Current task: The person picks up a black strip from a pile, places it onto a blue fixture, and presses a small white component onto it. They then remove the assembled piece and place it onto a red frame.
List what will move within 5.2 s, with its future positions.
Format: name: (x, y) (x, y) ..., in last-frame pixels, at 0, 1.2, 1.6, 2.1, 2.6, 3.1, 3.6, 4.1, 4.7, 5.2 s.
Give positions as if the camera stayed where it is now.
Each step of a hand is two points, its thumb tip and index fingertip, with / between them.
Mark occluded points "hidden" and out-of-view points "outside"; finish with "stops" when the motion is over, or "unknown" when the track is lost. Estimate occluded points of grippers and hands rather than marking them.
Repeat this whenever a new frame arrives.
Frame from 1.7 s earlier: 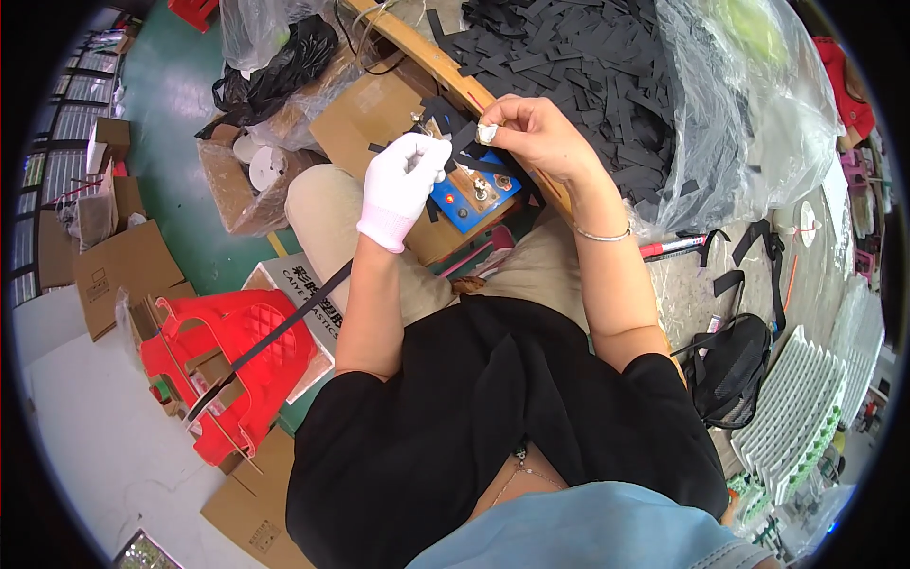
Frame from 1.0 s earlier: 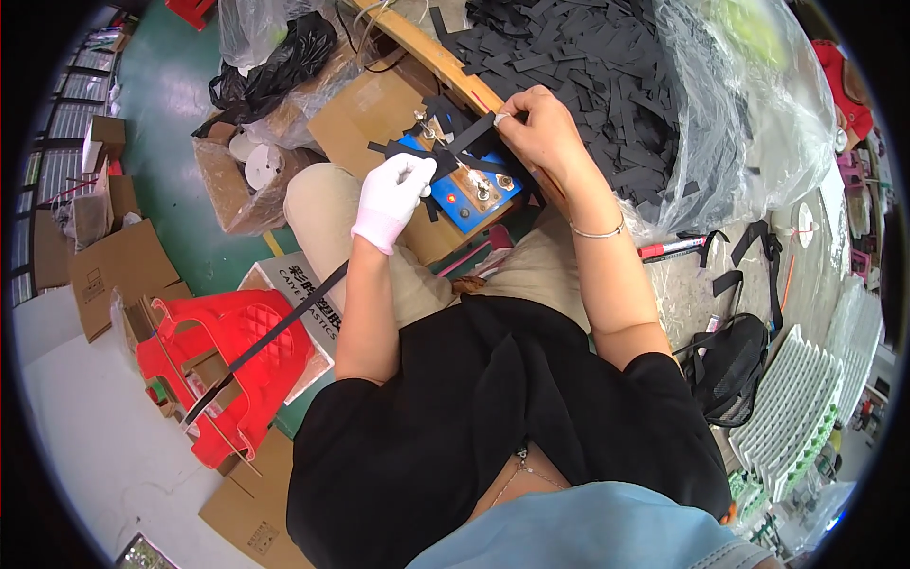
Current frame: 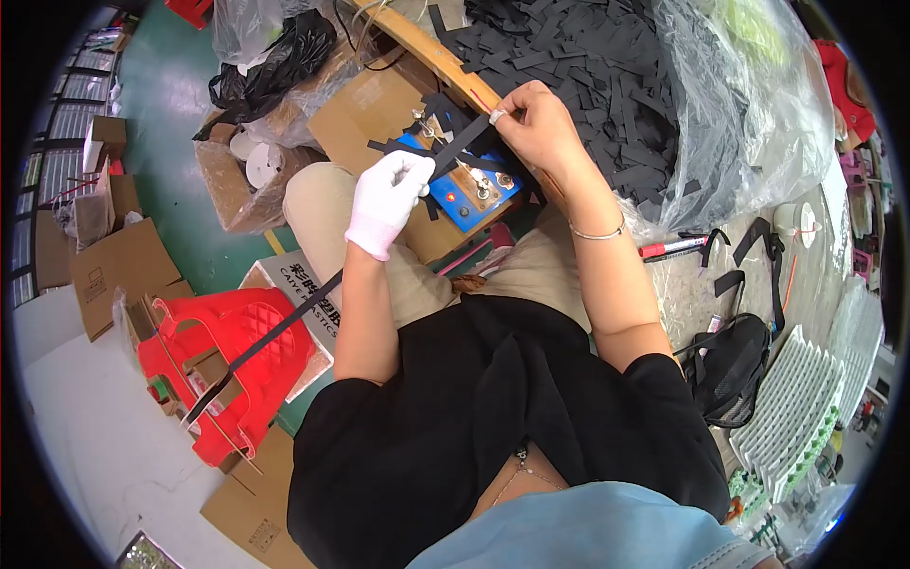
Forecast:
left hand: (430, 166)/(430, 173) (446, 140)/(444, 149) (434, 163)/(432, 172) (425, 167)/(424, 178) (438, 143)/(437, 152) (426, 163)/(425, 174) (418, 161)/(419, 172) (446, 137)/(444, 145) (417, 166)/(418, 175) (412, 157)/(414, 165)
right hand: (500, 115)/(508, 113) (479, 129)/(482, 129) (498, 118)/(503, 115) (502, 115)/(507, 116) (477, 122)/(480, 119) (500, 117)/(505, 115) (497, 118)/(505, 111) (481, 126)/(484, 121) (504, 115)/(511, 114) (483, 124)/(494, 109)

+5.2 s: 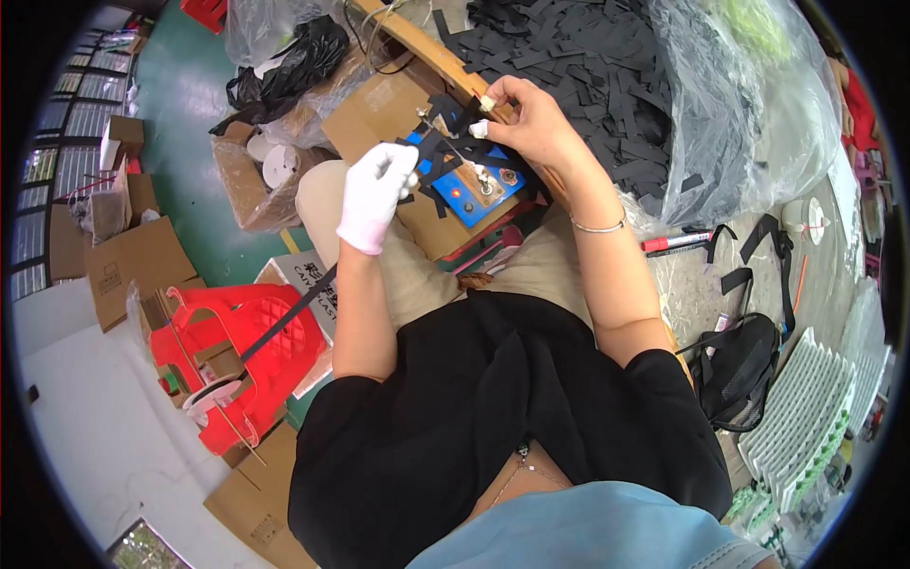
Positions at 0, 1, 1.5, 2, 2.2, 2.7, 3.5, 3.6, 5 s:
long black ribbon: (318, 287) (318, 302) (327, 299) (335, 299) (348, 305) (364, 320) (370, 334) (373, 334) (346, 343)
short black ribbon strip: hidden (488, 108) (472, 109) (476, 109) (476, 112) (486, 115) (512, 171) (518, 194) (513, 145)
left hand: (414, 154)/(417, 162) (389, 161)/(399, 180) (448, 205)/(452, 208) (460, 224)/(463, 230) (491, 235)/(495, 239) (515, 256)/(519, 259) (524, 238)/(534, 229) (520, 236)/(531, 229) (464, 223)/(474, 219)
right hand: (481, 122)/(493, 108) (507, 90)/(520, 79) (499, 101)/(509, 81) (501, 99)/(512, 82) (505, 103)/(513, 88) (521, 109)/(515, 100) (543, 170)/(545, 157) (544, 192)/(545, 178) (581, 188)/(512, 168)

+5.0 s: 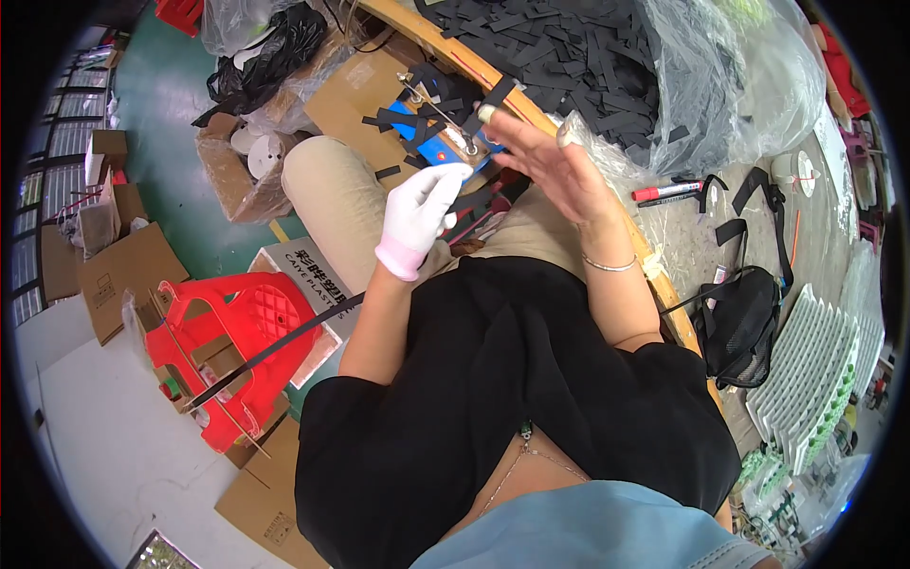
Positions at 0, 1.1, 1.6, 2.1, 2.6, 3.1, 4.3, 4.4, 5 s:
long black ribbon: (338, 309) (332, 309) (332, 309) (332, 309) (332, 308) (330, 310) (326, 255) (325, 255) (318, 269)
short black ribbon strip: (496, 95) (467, 84) hidden hidden hidden (505, 49) hidden hidden hidden
left hand: (452, 177)/(462, 175) (437, 224)/(450, 220) (439, 222)/(451, 219) unknown
right hand: (568, 132)/(497, 121) (538, 92)/(462, 94) unknown

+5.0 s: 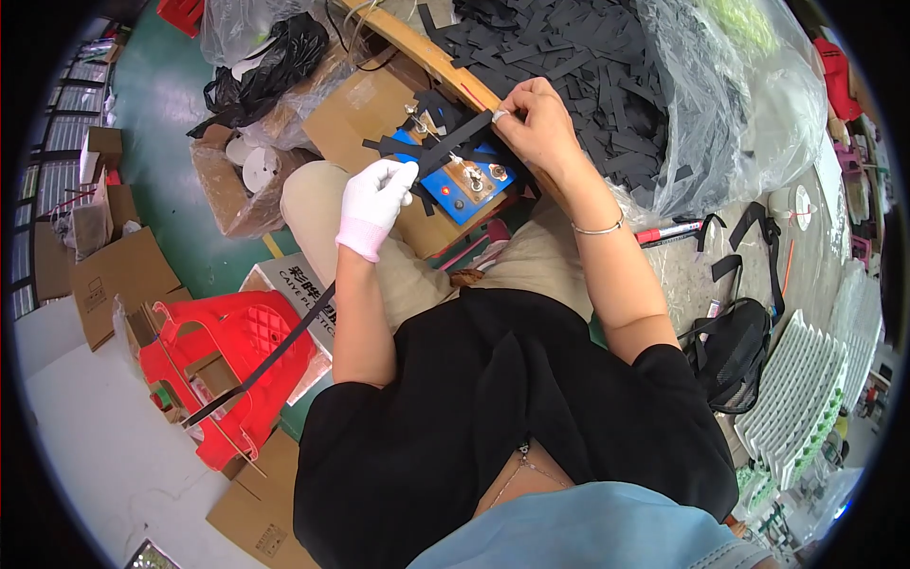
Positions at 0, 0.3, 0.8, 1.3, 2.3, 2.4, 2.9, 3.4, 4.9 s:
long black ribbon: (320, 304) (322, 309) (326, 287) (316, 299) (326, 277) (327, 279) (320, 290) (315, 284) (313, 294)
left hand: (413, 169)/(413, 180) (408, 170)/(407, 181) (437, 142)/(436, 150) (407, 169)/(408, 179) (434, 146)/(435, 154) (436, 146)/(437, 154) (414, 171)/(416, 182) (418, 156)/(420, 165) (405, 166)/(409, 176)
right hand: (503, 117)/(507, 114) (501, 116)/(507, 111) (485, 127)/(485, 121) (500, 118)/(507, 116) (489, 123)/(488, 123) (489, 124)/(491, 126) (502, 116)/(508, 113) (552, 77)/(573, 56) (529, 85)/(539, 77)

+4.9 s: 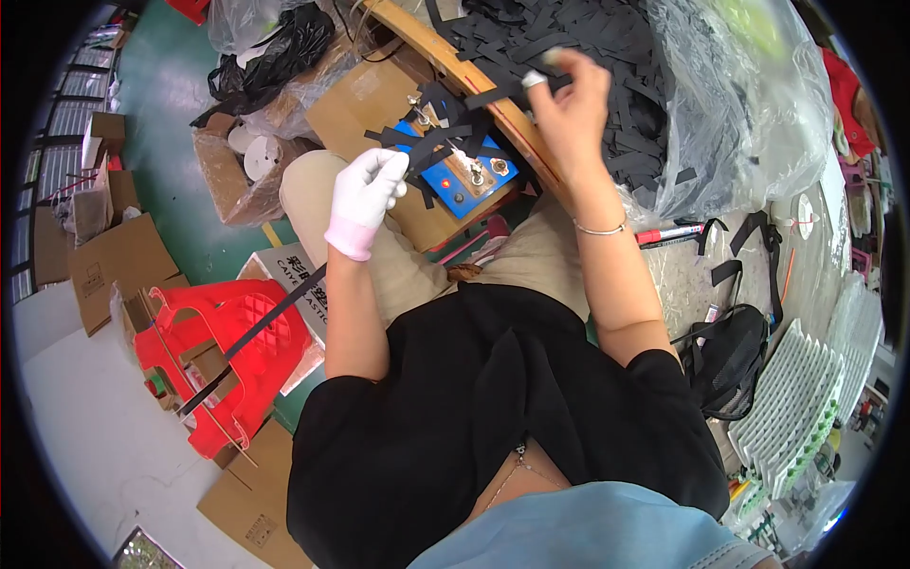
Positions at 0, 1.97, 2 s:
left hand: (407, 157)/(410, 167) (426, 151)/(426, 161) (423, 154)/(423, 163)
right hand: (534, 80)/(545, 72) (505, 114)/(512, 112) (506, 113)/(512, 111)

